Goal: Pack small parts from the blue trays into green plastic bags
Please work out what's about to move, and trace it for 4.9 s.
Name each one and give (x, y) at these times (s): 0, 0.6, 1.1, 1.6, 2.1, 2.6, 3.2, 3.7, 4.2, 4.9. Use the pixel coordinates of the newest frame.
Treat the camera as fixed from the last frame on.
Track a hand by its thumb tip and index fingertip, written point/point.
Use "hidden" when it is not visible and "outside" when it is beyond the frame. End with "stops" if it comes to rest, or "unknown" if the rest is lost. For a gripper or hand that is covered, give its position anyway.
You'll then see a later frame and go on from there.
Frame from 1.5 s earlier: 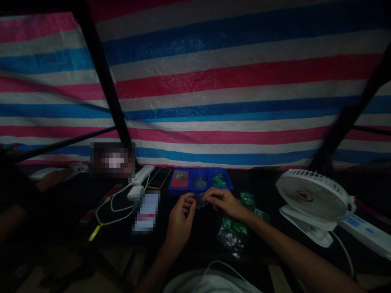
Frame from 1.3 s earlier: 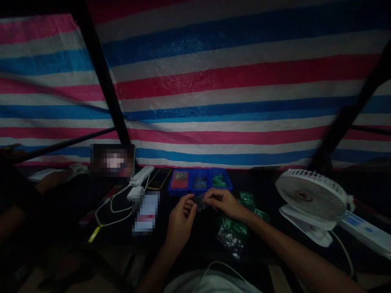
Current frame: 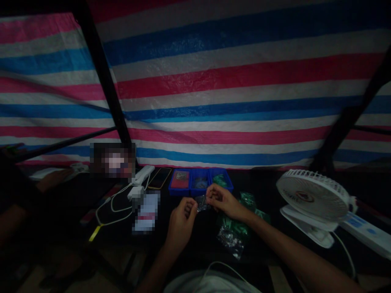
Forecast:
clear bag of dark parts: (201, 203) (201, 191) (199, 183) stops
clear bag of dark parts: (227, 238) (227, 238) (227, 238) (227, 238) (227, 238) (213, 231) (206, 218) (203, 215) (201, 216) (200, 211)
bag of green parts: (228, 224) (228, 224) (228, 224) (228, 224) (228, 224) (216, 216) (207, 206) stops
left hand: (197, 204)/(197, 208) (197, 204)/(197, 207) (198, 205)/(199, 209) (206, 214)/(209, 216) (223, 257)/(230, 233) (218, 241)/(221, 230) (206, 220)/(208, 219) (204, 220)/(208, 212) (202, 219)/(208, 211) (197, 209)/(200, 203)
right hand: (206, 200)/(209, 197) (207, 196)/(203, 194) (208, 195)/(203, 182) (208, 194)/(205, 184) (209, 193)/(206, 186) (208, 193)/(205, 187) (207, 194)/(204, 191) (206, 196)/(203, 194) (205, 198)/(203, 197) (203, 207)/(203, 207)

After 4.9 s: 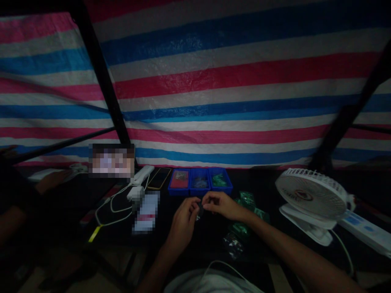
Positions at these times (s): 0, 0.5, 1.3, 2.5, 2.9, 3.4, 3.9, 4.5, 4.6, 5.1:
clear bag of dark parts: (200, 211) (200, 207) (202, 204) stops
right hand: (203, 207)/(203, 206) (203, 208)/(206, 210) (206, 198)/(203, 201) (205, 201)/(204, 202) (206, 199)/(203, 202) (205, 200)/(204, 201) (205, 205)/(205, 200) (205, 202)/(204, 200) (205, 202)/(205, 203) (207, 196)/(203, 199)

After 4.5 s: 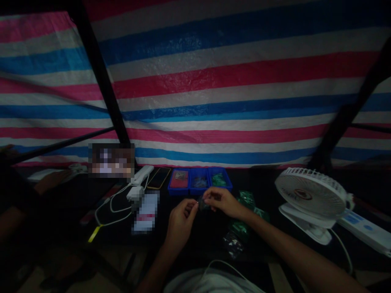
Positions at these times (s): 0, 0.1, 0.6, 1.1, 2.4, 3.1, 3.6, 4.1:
left hand: (197, 205)/(199, 206) (197, 205)/(199, 207) (197, 205)/(200, 203) (195, 205)/(199, 202) (198, 205)/(200, 205) (196, 204)/(200, 201) (194, 204)/(199, 198) (190, 204)/(197, 195)

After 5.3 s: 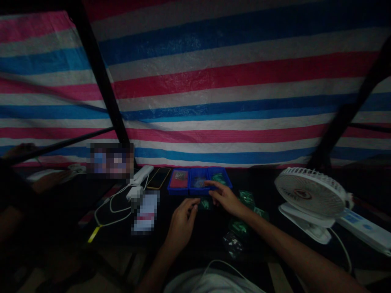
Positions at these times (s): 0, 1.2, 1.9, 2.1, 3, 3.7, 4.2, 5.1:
bag of green parts: (205, 204) (207, 205) (209, 208) (208, 212) (199, 210) (197, 210) (199, 204) (199, 204)
left hand: (196, 206)/(202, 201) (206, 220)/(207, 213) (207, 220)/(210, 207) (207, 220)/(208, 215) (195, 206)/(198, 211) (191, 203)/(194, 208) (196, 205)/(197, 213) (196, 204)/(198, 209)
right hand: (208, 192)/(204, 184) (208, 192)/(206, 188) (209, 190)/(207, 190) (210, 188)/(208, 188) (206, 194)/(205, 197) (203, 207)/(205, 207) (203, 204)/(207, 202) (203, 207)/(205, 206)

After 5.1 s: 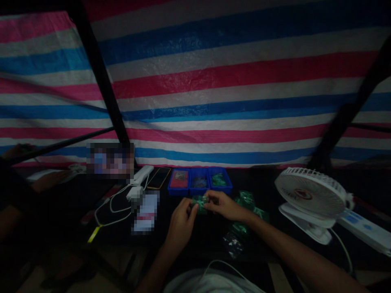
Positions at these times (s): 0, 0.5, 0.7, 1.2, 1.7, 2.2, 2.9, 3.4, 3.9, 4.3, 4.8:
left hand: (196, 205)/(198, 209) (197, 205)/(194, 213) (197, 204)/(197, 208) (198, 205)/(198, 209) (198, 206)/(198, 208) (198, 206)/(197, 213) (198, 205)/(195, 214) (199, 208)/(196, 215) (198, 206)/(195, 215) (196, 204)/(198, 211) (196, 203)/(200, 201)
right hand: (203, 207)/(205, 206) (203, 205)/(208, 207) (203, 207)/(209, 208) (203, 208)/(208, 209) (204, 205)/(209, 206) (204, 204)/(211, 206) (203, 207)/(213, 208) (204, 205)/(210, 208) (203, 205)/(207, 206) (205, 200)/(204, 202) (205, 198)/(203, 199)

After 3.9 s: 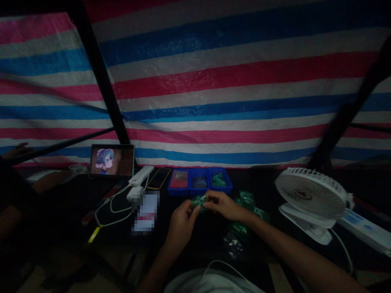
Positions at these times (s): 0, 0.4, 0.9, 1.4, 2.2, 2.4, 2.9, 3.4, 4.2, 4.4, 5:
bag of green parts: (200, 203) (199, 200) (200, 203) (199, 202) (200, 201) (200, 200) (200, 202) (201, 201) (199, 201) (198, 198) (215, 179)
left hand: (199, 206)/(196, 215) (197, 204)/(198, 211) (196, 204)/(200, 201) (196, 205)/(193, 194) (196, 204)/(198, 205) (196, 204)/(198, 201) stops
right hand: (203, 205)/(207, 206) (205, 200)/(204, 202) (205, 198)/(203, 199) (204, 203)/(203, 193) (205, 199)/(205, 199) (206, 196)/(204, 198) (204, 202)/(205, 199) (204, 202)/(205, 198) (204, 204)/(205, 200) (203, 204)/(205, 202) (219, 180)/(219, 181)

